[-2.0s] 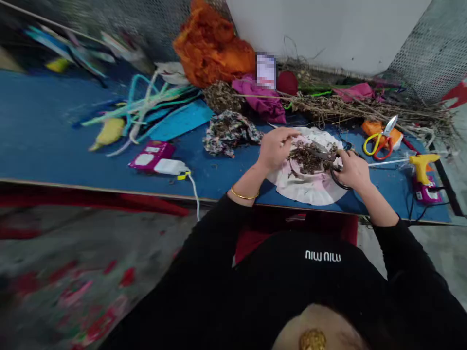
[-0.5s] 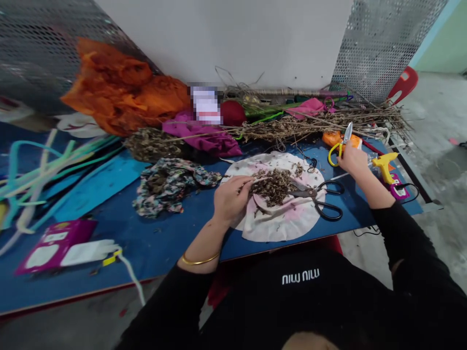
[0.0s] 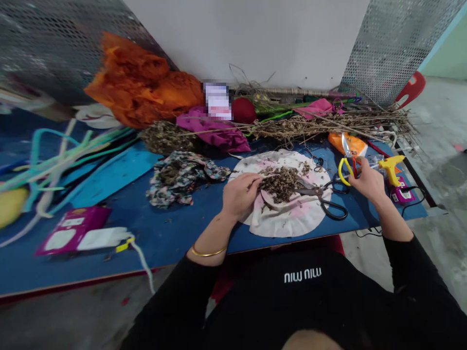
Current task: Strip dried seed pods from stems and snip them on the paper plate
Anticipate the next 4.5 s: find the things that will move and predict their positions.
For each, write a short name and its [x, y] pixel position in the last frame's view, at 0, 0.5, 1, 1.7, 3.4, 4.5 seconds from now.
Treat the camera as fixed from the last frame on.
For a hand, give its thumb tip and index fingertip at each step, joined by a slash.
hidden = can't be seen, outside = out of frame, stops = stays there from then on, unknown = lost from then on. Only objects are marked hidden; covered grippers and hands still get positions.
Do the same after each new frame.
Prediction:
red and yellow scissors: [349, 161] [342, 176] stops
small bunch of bare stems: hidden hidden hidden [317, 126] [282, 40] hidden
left hand: [259, 179]/[263, 180] [260, 179]/[263, 181] [257, 175]/[261, 178] [278, 140]/[276, 126] unknown
right hand: [351, 175]/[356, 159] [341, 162]/[343, 164] [341, 125]/[339, 126] [348, 123]/[342, 122] [315, 114]/[316, 112] [366, 83]/[365, 82]

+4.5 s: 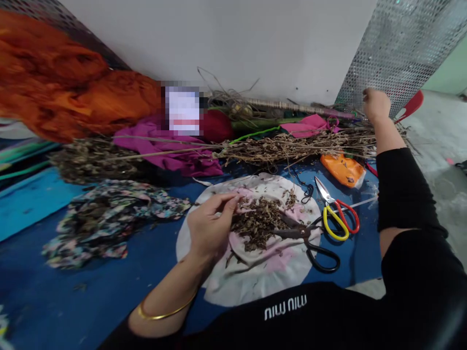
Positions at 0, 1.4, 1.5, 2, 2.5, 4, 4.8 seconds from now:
thin dried stem: hidden hidden hidden [286, 175] [265, 202] hidden hidden
left hand: [237, 197]/[239, 197] [243, 196]/[247, 194] [243, 195]/[247, 194] [246, 197]/[251, 195] [248, 198]/[253, 195] [251, 205]/[255, 205] [252, 202]/[256, 203]
right hand: [368, 99]/[366, 98] [343, 131]/[338, 128] [339, 132]/[333, 128] [310, 167]/[304, 161] [290, 204]/[279, 193] [348, 132]/[346, 133] [354, 139]/[348, 138]

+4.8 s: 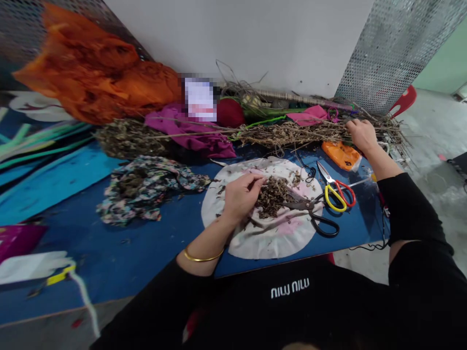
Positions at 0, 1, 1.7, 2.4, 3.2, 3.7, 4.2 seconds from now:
large bundle of dried stems: [315, 134] [315, 134] [315, 134] [315, 134] [315, 134] [331, 132] [336, 132]
left hand: [262, 179]/[265, 181] [262, 183]/[266, 185] [262, 181]/[265, 183] [287, 147]/[292, 149] [317, 114]/[320, 112] [320, 120]/[322, 120] [323, 155]/[328, 127]
right hand: [350, 129]/[345, 129] [347, 93]/[343, 96] [346, 123]/[343, 124] [344, 130]/[335, 123] [342, 138]/[334, 136] [359, 130]/[351, 118] [361, 144]/[361, 137]

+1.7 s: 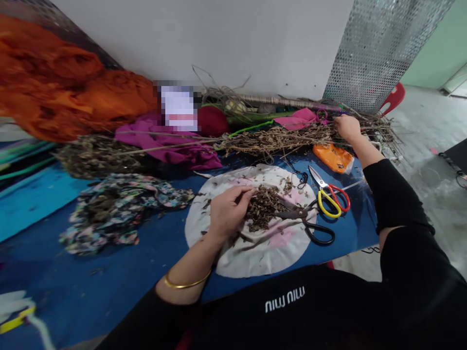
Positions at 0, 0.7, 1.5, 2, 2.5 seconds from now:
large bundle of dried stems: [306, 138] [306, 138] [306, 138] [321, 135] [326, 134]
left hand: [251, 191]/[254, 192] [274, 155]/[280, 156] [307, 116]/[310, 114] [309, 122]/[312, 123] [316, 158]/[319, 129]
right hand: [337, 123]/[334, 124] [336, 131]/[326, 124] [334, 140]/[325, 137] [350, 130]/[342, 118] [353, 145]/[353, 137]

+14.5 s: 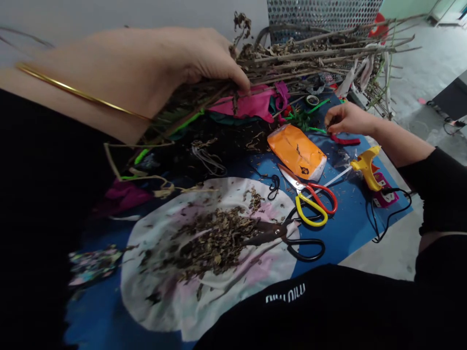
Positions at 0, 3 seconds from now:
right hand: [325, 134]/[321, 130] [301, 126]/[294, 119]

